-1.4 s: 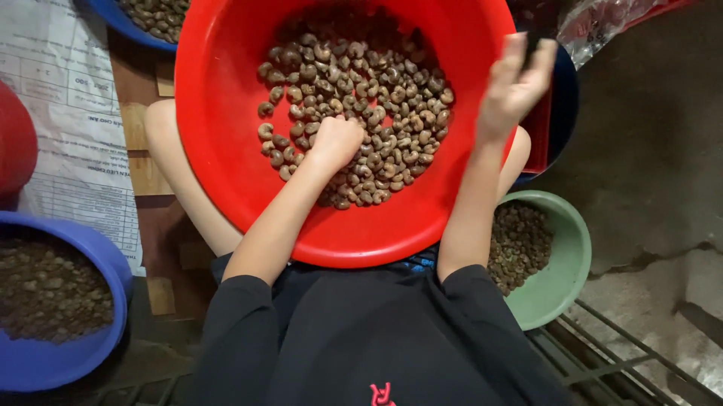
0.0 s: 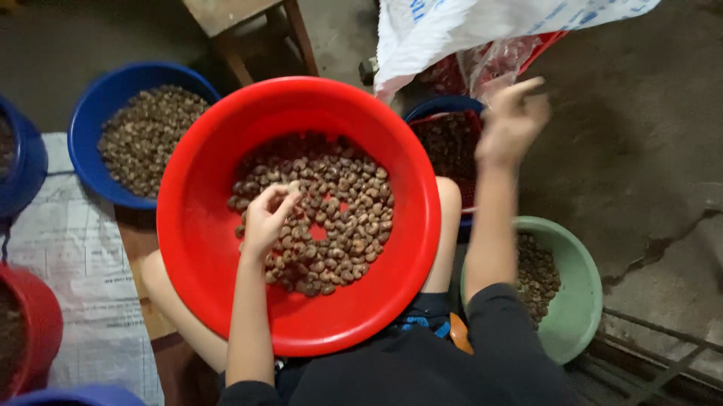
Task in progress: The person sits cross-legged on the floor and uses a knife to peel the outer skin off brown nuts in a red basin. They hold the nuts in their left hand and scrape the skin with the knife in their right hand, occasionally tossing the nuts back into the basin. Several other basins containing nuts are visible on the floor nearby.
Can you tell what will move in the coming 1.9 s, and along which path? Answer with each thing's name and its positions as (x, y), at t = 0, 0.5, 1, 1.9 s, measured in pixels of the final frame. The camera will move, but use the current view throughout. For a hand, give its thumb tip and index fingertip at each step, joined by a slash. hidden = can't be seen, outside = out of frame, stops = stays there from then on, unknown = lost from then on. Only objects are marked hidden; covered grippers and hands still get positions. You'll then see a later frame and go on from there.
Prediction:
cashew nut: (294, 186) (293, 204) (298, 207) (298, 208)
left hand: (297, 195)/(295, 192) (291, 213)/(295, 213) (298, 215)/(299, 215) (299, 216)/(299, 215)
right hand: (509, 93)/(504, 77) outside outside outside

